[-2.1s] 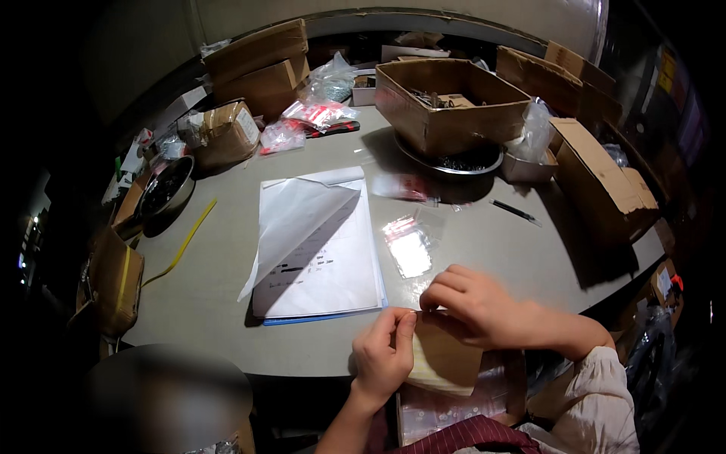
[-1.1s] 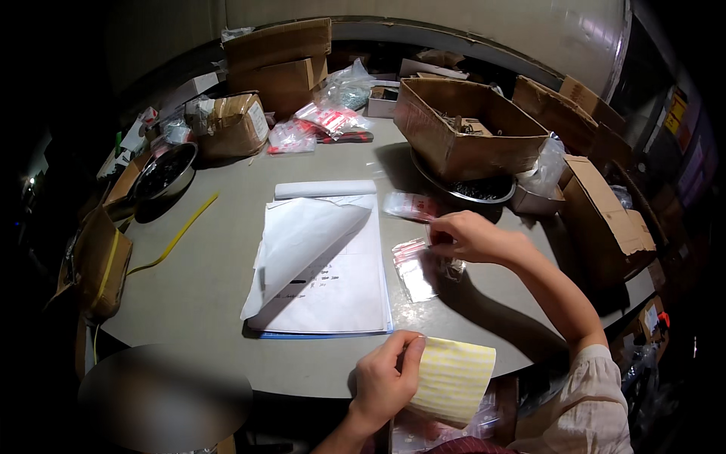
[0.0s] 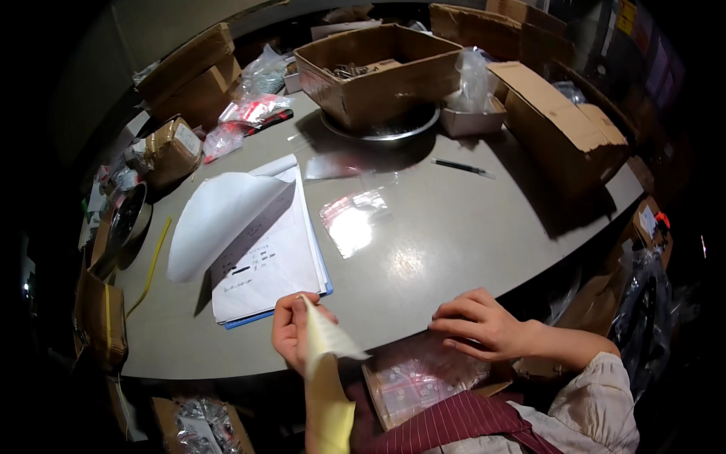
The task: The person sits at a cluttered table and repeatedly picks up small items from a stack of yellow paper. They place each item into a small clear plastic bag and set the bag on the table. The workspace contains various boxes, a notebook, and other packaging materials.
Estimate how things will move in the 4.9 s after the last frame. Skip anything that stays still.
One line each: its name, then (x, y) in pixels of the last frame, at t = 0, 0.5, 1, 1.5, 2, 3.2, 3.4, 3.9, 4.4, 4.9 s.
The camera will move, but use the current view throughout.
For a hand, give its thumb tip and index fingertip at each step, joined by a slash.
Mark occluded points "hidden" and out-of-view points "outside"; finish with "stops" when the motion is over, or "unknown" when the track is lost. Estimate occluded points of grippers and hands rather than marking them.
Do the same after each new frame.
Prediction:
yellow sticker sheet: (327, 361) (399, 356) (401, 339) (397, 335) (382, 340) (388, 354) (389, 350) (385, 329) (383, 328) (389, 326)
small clear zip bag: hidden hidden hidden (368, 192) (455, 349) hidden hidden hidden hidden hidden
small clear zip bag: hidden hidden hidden hidden hidden hidden hidden (345, 233) (396, 218) (399, 208)
left hand: (295, 298)/(310, 300) (362, 301)/(363, 303) (352, 294)/(357, 299) (343, 298)/(351, 302) (315, 300)/(330, 308) (378, 312)/(371, 306) (373, 307)/(367, 305) (354, 290)/(349, 287) (356, 291)/(348, 286) (351, 294)/(350, 274)
right hand: (452, 336)/(441, 322) (379, 301)/(374, 283) (379, 245)/(374, 235) (387, 202)/(397, 183) (457, 322)/(455, 313) (404, 307)/(396, 289) (398, 303)/(389, 287) (359, 226)/(356, 216) (417, 218)/(432, 204) (410, 211)/(406, 200)

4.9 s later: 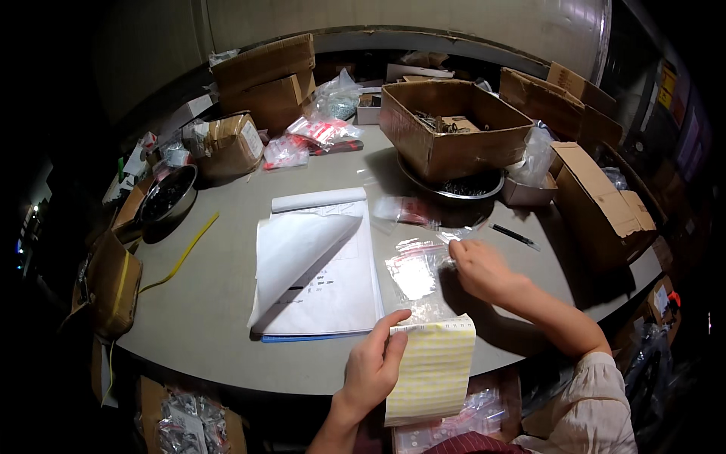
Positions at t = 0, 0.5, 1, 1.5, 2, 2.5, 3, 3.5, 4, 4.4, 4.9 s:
yellow sticker sheet: (432, 370) (430, 377) (429, 372) (429, 372) (427, 370) (415, 366) (422, 377) (423, 381) (422, 378) (422, 377) (422, 371)
small clear zip bag: (456, 263) (483, 277) (483, 277) (483, 277) (483, 277) (495, 334) hidden hidden hidden hidden hidden
small clear zip bag: hidden hidden hidden (444, 250) (442, 250) (469, 313) hidden hidden hidden hidden hidden
left hand: (404, 335)/(404, 316) (406, 335)/(403, 331) (399, 331)/(398, 334) (401, 330)/(399, 331) (393, 330)/(393, 328) (360, 332)/(371, 330) (380, 339)/(386, 336) (396, 347)/(398, 343) (393, 344)/(391, 342) stops
right hand: (461, 267)/(460, 256) (438, 338)/(422, 321) (443, 276)/(440, 268) (446, 260)/(452, 247) (452, 254)/(454, 241) (492, 330)/(482, 314) (495, 353)/(490, 348) (442, 340)/(440, 328) (444, 340)/(445, 326) (444, 339)/(442, 329) (433, 259)/(433, 249)

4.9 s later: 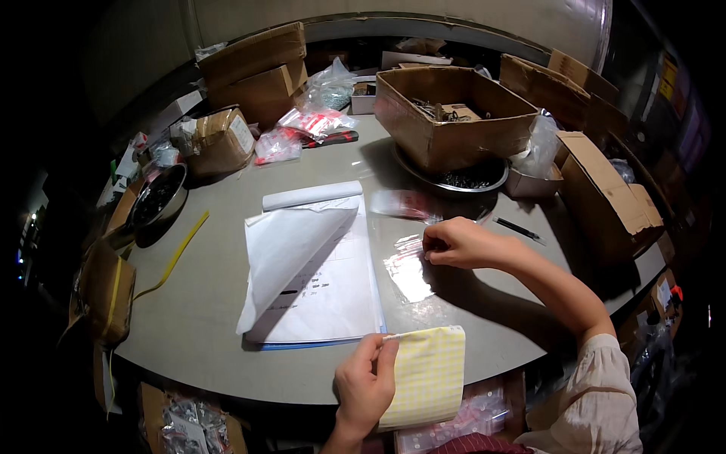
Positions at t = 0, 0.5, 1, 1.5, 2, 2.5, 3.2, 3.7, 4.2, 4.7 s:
small clear zip bag: (417, 259) (436, 267) (464, 275) (486, 390) hidden hidden hidden hidden hidden hidden
small clear zip bag: hidden hidden hidden hidden hidden hidden (443, 247) (420, 268) (468, 289) (479, 373)
left hand: (391, 344)/(388, 343) (390, 344)/(388, 342) (379, 344)/(380, 343) (379, 348)/(383, 343) (384, 346)/(385, 345) (385, 341)/(384, 342) (388, 343)/(388, 342) (389, 342)/(387, 339) (369, 342)/(374, 339) (391, 352)/(393, 347)
right hand: (433, 257)/(432, 246) (427, 256)/(426, 245) (473, 278)/(470, 253) (509, 378)/(498, 376) (455, 339)/(456, 327) (467, 344)/(458, 338) (447, 252)/(457, 241) (419, 264)/(423, 251) (479, 297)/(474, 271) (499, 383)/(480, 356)

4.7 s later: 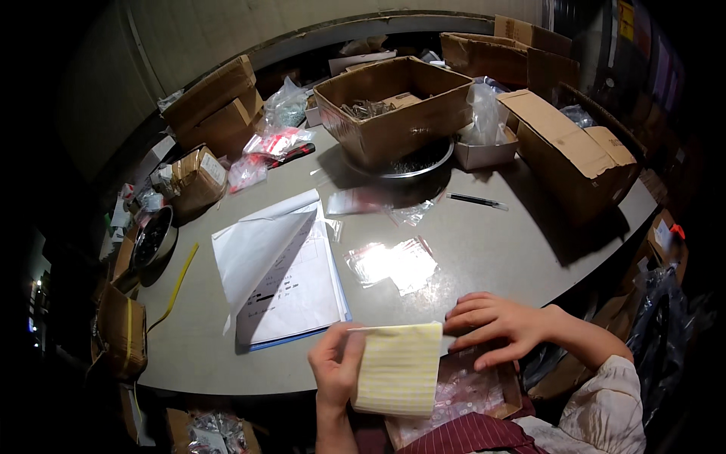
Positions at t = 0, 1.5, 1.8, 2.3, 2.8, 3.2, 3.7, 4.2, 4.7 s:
yellow sticker sheet: (397, 369) (427, 367) (423, 366) (415, 353) (427, 358) (427, 358) (427, 368) (448, 420) (424, 365)
small clear zip bag: hidden hidden hidden (378, 291) (378, 296) (399, 262) (416, 273) (476, 380) hidden
left hand: (359, 335)/(362, 331) (395, 341)/(399, 328) (387, 334)/(396, 326) (376, 333)/(379, 325) (389, 334)/(389, 328) (389, 334)/(389, 330) (392, 344)/(392, 340) (423, 395)/(436, 392) (391, 363)/(391, 341)
right hand: (475, 354)/(450, 329) (414, 336)/(406, 327) (416, 341)/(399, 332) (392, 273)/(394, 269) (380, 290)/(390, 277) (405, 255)/(404, 246) (426, 271)/(425, 247) (489, 374)/(480, 360) (443, 358)/(425, 332)

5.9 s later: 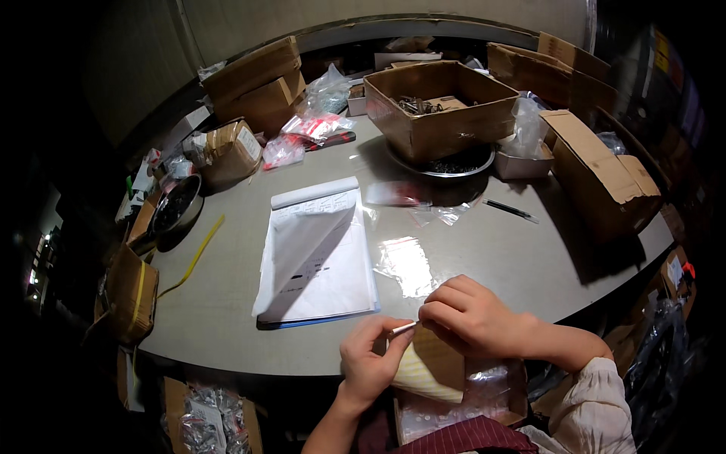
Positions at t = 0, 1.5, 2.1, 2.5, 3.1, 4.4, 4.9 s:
yellow sticker sheet: (430, 363) (428, 357) (423, 351) (426, 340) (409, 340) (399, 378) (395, 361)
small clear zip bag: hidden (407, 271) (460, 280) (448, 284) (470, 298) hidden hidden
left hand: (409, 330)/(405, 326) (397, 321)/(391, 324) (394, 323)/(388, 324) (391, 323)/(385, 324) (359, 327)/(361, 325) (377, 337)/(372, 333) (368, 317)/(363, 319)
right hand: (435, 328)/(428, 316) (421, 270)/(422, 260) (470, 275)/(476, 265) (464, 281)/(460, 275) (479, 295)/(476, 268) (420, 345)/(406, 327) (422, 296)/(419, 286)

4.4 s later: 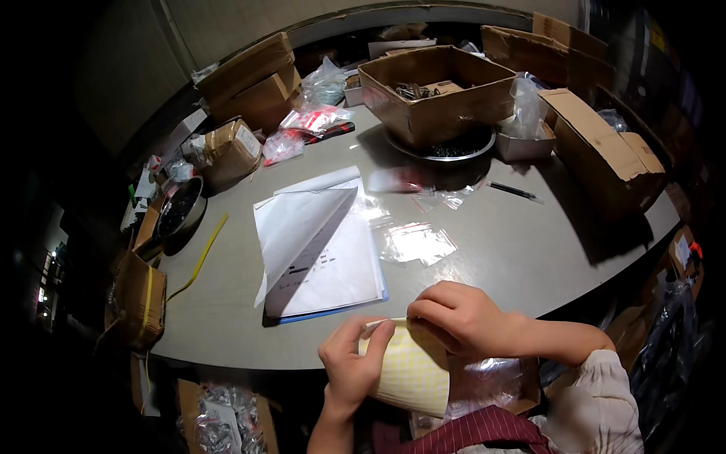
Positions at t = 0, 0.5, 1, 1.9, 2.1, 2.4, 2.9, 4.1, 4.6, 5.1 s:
yellow sticker sheet: (410, 367) (405, 349) (404, 350) (401, 350) (404, 356) (410, 364) (410, 361) (407, 348) stops
small clear zip bag: hidden hidden (444, 248) (440, 275) (471, 366) hidden hidden hidden hidden hidden
small clear zip bag: hidden hidden hidden hidden hidden hidden hidden (441, 234) (444, 231) (476, 365)
left hand: (386, 326)/(381, 322) (376, 307)/(371, 308) (381, 310)/(375, 309) (370, 313)/(370, 309) (372, 318)/(376, 313) (381, 324)/(381, 321) (382, 316)/(378, 316) (383, 310)/(380, 307) (374, 309)/(374, 303) (370, 311)/(374, 305)
right hand: (429, 333)/(414, 315) (429, 282)/(426, 273) (451, 245)/(458, 233) (469, 295)/(452, 279) (503, 355)/(474, 353) (459, 330)/(451, 312) (438, 314)/(427, 302) (448, 233)/(458, 220) (447, 229)/(443, 208) (497, 356)/(485, 347)

